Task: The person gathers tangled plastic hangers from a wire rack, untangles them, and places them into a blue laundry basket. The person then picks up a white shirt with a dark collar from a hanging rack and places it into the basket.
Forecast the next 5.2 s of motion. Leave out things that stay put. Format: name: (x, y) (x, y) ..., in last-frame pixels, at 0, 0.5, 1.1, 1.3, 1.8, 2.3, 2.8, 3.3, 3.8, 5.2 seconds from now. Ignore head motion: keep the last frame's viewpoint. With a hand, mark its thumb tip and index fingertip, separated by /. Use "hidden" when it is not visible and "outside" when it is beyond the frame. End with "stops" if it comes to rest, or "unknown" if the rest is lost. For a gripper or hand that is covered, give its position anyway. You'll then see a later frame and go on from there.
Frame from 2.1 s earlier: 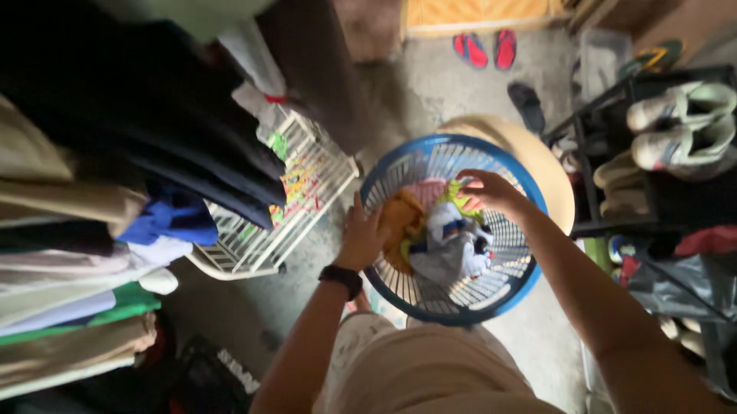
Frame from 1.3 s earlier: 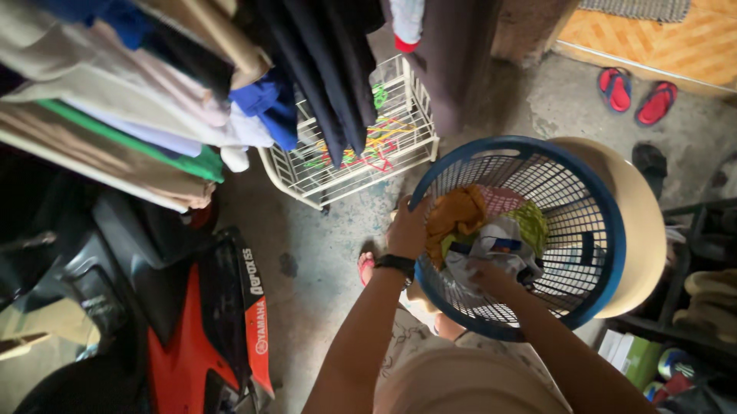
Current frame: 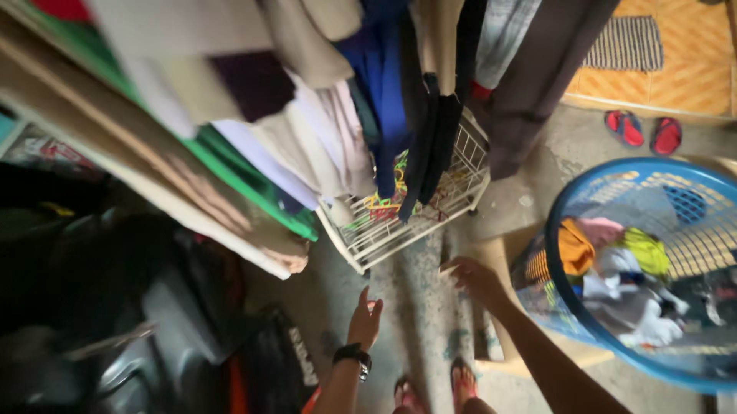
green plastic hanger: hidden hidden (398, 164) (405, 162) (402, 175) (405, 166) (407, 159) (414, 161) (409, 170) (414, 190)
green plastic hanger: hidden hidden (375, 168) (375, 168) (375, 168) (375, 168) (376, 160) (382, 169) (376, 159) (377, 227)
yellow plastic hanger: hidden hidden (391, 182) (391, 182) (391, 182) (391, 182) (389, 174) (395, 190) (387, 181) (391, 258)
left hand: (381, 300)/(366, 285) (380, 236)/(367, 219) (391, 222)/(366, 199) (389, 225)/(365, 200) (371, 208)/(366, 204) (373, 153)/(366, 145) (369, 152)/(369, 144) (368, 151)/(362, 146) (360, 151)/(360, 149) (349, 207)/(350, 195)
right hand: (457, 274)/(451, 262) (409, 222)/(406, 212) (402, 189)/(400, 184) (401, 164)/(398, 166) (405, 175)/(401, 163) (405, 171)/(402, 158) (411, 158)/(414, 141) (434, 149)/(443, 132) (417, 159)/(428, 142) (426, 171)/(422, 162)

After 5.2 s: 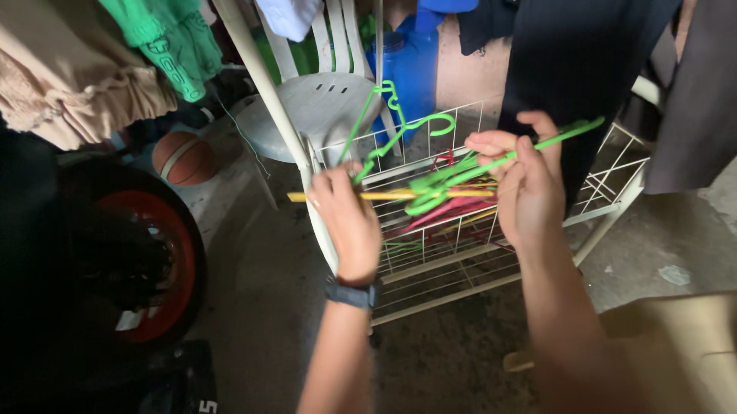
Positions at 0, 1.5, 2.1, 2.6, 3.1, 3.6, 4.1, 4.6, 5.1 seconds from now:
green plastic hanger: (495, 163) (549, 163) (569, 197) (604, 167) (597, 178) (598, 166) (582, 165) (574, 155) (533, 163)
green plastic hanger: (380, 132) (368, 135) (382, 142) (415, 173) (389, 167) (423, 196) (426, 184) (375, 169) (394, 182)
yellow plastic hanger: (397, 195) (430, 238) (455, 246) (487, 220) (487, 230) (508, 255) (502, 252) (487, 256) (508, 288)
red plastic hanger: (447, 212) (438, 220) (444, 222) (460, 221) (456, 230) (454, 240) (448, 245) (456, 258) (482, 258)
left hand: (352, 199)/(358, 166) (373, 201)/(369, 186) (374, 199)/(370, 186) (388, 208)/(390, 186) (382, 223)/(379, 208) (414, 233)/(406, 205) (426, 223)/(414, 200) (381, 199)/(383, 205) (420, 222)/(393, 211)
right hand: (528, 135)/(520, 117) (524, 177)/(509, 184) (472, 227)/(461, 211) (540, 177)/(529, 178) (521, 193)/(522, 179) (509, 209)/(513, 198) (504, 205)/(501, 199) (519, 201)/(500, 212) (514, 216)/(503, 219)

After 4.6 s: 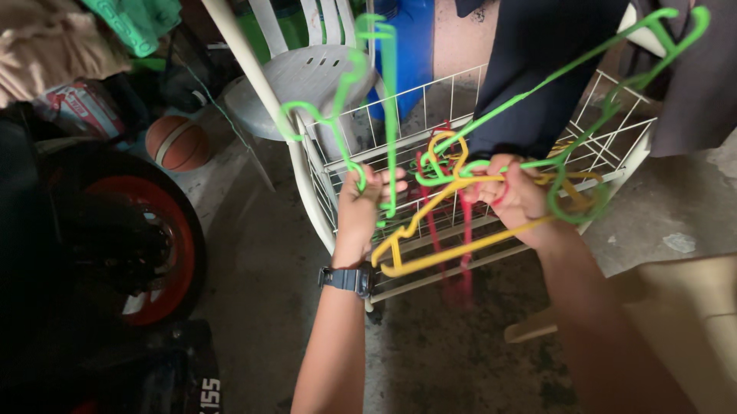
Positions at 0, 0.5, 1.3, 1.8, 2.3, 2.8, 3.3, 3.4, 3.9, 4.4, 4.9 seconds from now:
green plastic hanger: (570, 121) (529, 132) (465, 127) (459, 116) (408, 121) (388, 125) (406, 121) (426, 119) (493, 126) (455, 214) (451, 209)
green plastic hanger: (363, 127) (380, 121) (390, 121) (414, 110) (365, 139) (361, 149) (356, 146) (366, 138) (368, 111) (442, 170) (436, 195)
yellow plastic hanger: (478, 213) (501, 247) (495, 258) (483, 236) (481, 229) (494, 258) (584, 242) (531, 217) (565, 204) (538, 231) (530, 211)
red plastic hanger: (451, 230) (478, 230) (477, 218) (482, 224) (487, 224) (474, 258) (568, 249) (574, 243) (601, 213) (625, 186) (614, 183)
left hand: (376, 174)/(378, 179) (415, 194)/(388, 183) (423, 193)/(427, 186) (425, 183)/(423, 176) (419, 183)/(422, 169) (427, 193)/(422, 172) (419, 188)/(416, 175) (426, 195)/(425, 180) (355, 163)/(361, 157) (346, 181)/(403, 212) (380, 219)/(403, 233)
right hand: (515, 170)/(496, 182) (509, 186)/(499, 191) (466, 208)/(457, 205) (471, 177)/(462, 164) (481, 177)/(472, 191) (499, 172)/(480, 185) (537, 142)/(510, 169) (478, 175)/(474, 189) (585, 198)/(569, 185) (539, 216)/(521, 202) (512, 209)/(515, 185)

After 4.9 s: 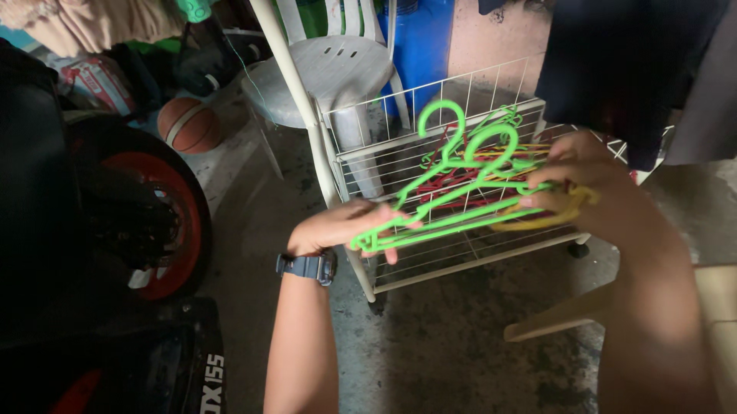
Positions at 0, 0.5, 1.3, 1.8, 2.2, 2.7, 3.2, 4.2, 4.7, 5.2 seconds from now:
green plastic hanger: (466, 205) (458, 216) (410, 240) (410, 252) (469, 279) (475, 266) (445, 273) (528, 346) (508, 337) (465, 327)
green plastic hanger: (451, 190) (443, 212) (422, 231) (422, 241) (486, 271) (486, 258) (454, 265) (542, 334) (518, 331) (472, 323)
yellow plastic hanger: (547, 210) (529, 231) (579, 217) (625, 231) (545, 229) (518, 238) (499, 243) (581, 312) (544, 321) (489, 324)
red plastic hanger: (637, 185) (626, 181) (596, 252) (583, 270) (502, 234) (495, 221) (511, 238) (521, 251) (492, 260) (481, 309)
left hand: (394, 211)/(415, 226) (413, 228)/(399, 202) (403, 193)/(410, 207) (408, 173)/(415, 195) (472, 193)/(477, 206) (463, 187)/(468, 164) (461, 200)/(465, 186) (524, 274)/(487, 214) (506, 274)/(503, 246) (481, 288)/(473, 307)
right hand: (528, 207)/(533, 183) (515, 221)/(512, 209) (549, 175)/(534, 161) (590, 131)/(560, 150) (492, 203)/(481, 196) (497, 229)/(479, 220) (527, 229)/(510, 223) (514, 221)/(504, 203) (508, 249)/(503, 240) (459, 279)/(446, 266)

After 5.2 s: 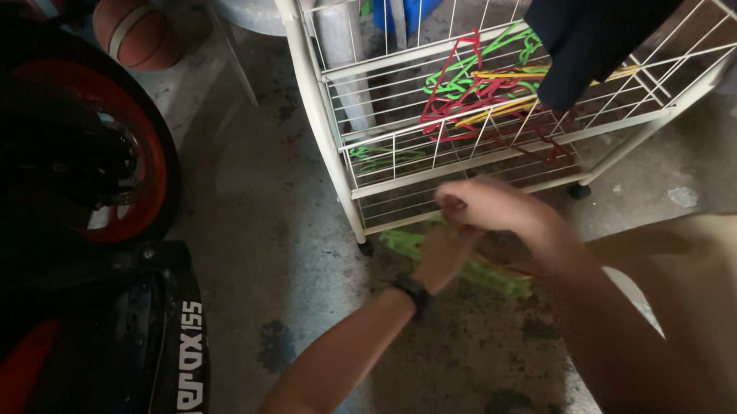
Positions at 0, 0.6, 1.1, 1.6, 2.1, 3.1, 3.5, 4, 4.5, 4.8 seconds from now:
green plastic hanger: (458, 265) (404, 282) (380, 294) (379, 298) (385, 302) (399, 287) (394, 293) (397, 267) (451, 263) (454, 241)
green plastic hanger: (466, 261) (410, 278) (385, 288) (384, 292) (390, 296) (404, 281) (400, 285) (404, 262) (456, 259) (462, 237)
yellow plastic hanger: (484, 262) (418, 275) (391, 286) (391, 289) (397, 291) (413, 277) (415, 281) (412, 259) (462, 258) (477, 230)
red plastic hanger: (478, 247) (423, 272) (396, 283) (396, 285) (402, 288) (419, 273) (422, 268) (417, 255) hidden hidden
green plastic hanger: (389, 156) (389, 156) (368, 137) (383, 131) (375, 136) (378, 136) (403, 165) (458, 230) (486, 225) (476, 186)
left hand: (479, 226)/(468, 245) (411, 211)/(419, 217) (378, 223)/(391, 226) (373, 231)/(386, 230) (373, 232)/(387, 234) (406, 229)/(407, 215) (406, 227)/(383, 205) (416, 214)/(420, 220) (435, 210)/(446, 198) (467, 217)/(434, 174)
right hand: (458, 217)/(445, 202) (423, 193)/(415, 175) (378, 153)/(380, 137) (385, 178)/(384, 172) (386, 148)/(373, 157) (406, 156)/(407, 148) (433, 200)/(432, 189) (487, 233)/(498, 230) (516, 264)/(527, 266) (560, 180)/(544, 164)

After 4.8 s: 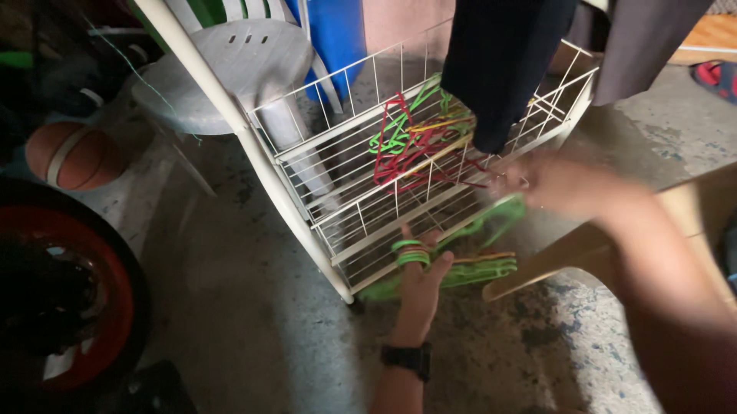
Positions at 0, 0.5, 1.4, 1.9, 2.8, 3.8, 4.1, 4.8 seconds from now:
green plastic hanger: (443, 278) (442, 275) (445, 281) (447, 280) (437, 310) (432, 295) (435, 291) (419, 273)
green plastic hanger: (449, 273) (447, 269) (449, 276) (451, 274) (440, 305) (435, 290) (439, 287) (423, 269)
yellow plastic hanger: (461, 262) (461, 261) (460, 267) (463, 268) (445, 302) hidden hidden hidden
green plastic hanger: (461, 236) (439, 262) (449, 267) (452, 265) (441, 294) (436, 282) (440, 279) (425, 261)
yellow plastic hanger: (438, 155) (449, 137) (427, 116) (389, 90) (418, 232) (432, 270) (439, 272) (420, 255)
red plastic hanger: (401, 147) (401, 147) (401, 147) (401, 147) (401, 147) (401, 147) (401, 147) (389, 133)
left hand: (448, 253)/(405, 221) (460, 250)/(422, 215) (453, 250)/(416, 216) (457, 250)/(417, 214) (389, 249)/(389, 228) (373, 244)/(382, 229) (381, 243)/(386, 223) (404, 241)/(379, 212)
right hand: (515, 198)/(497, 188) (460, 134)/(455, 115) (438, 109)/(441, 104) (410, 78)/(409, 77) (460, 226)/(454, 222) (435, 272)/(421, 266) (459, 187)/(445, 179) (390, 160)/(385, 156)

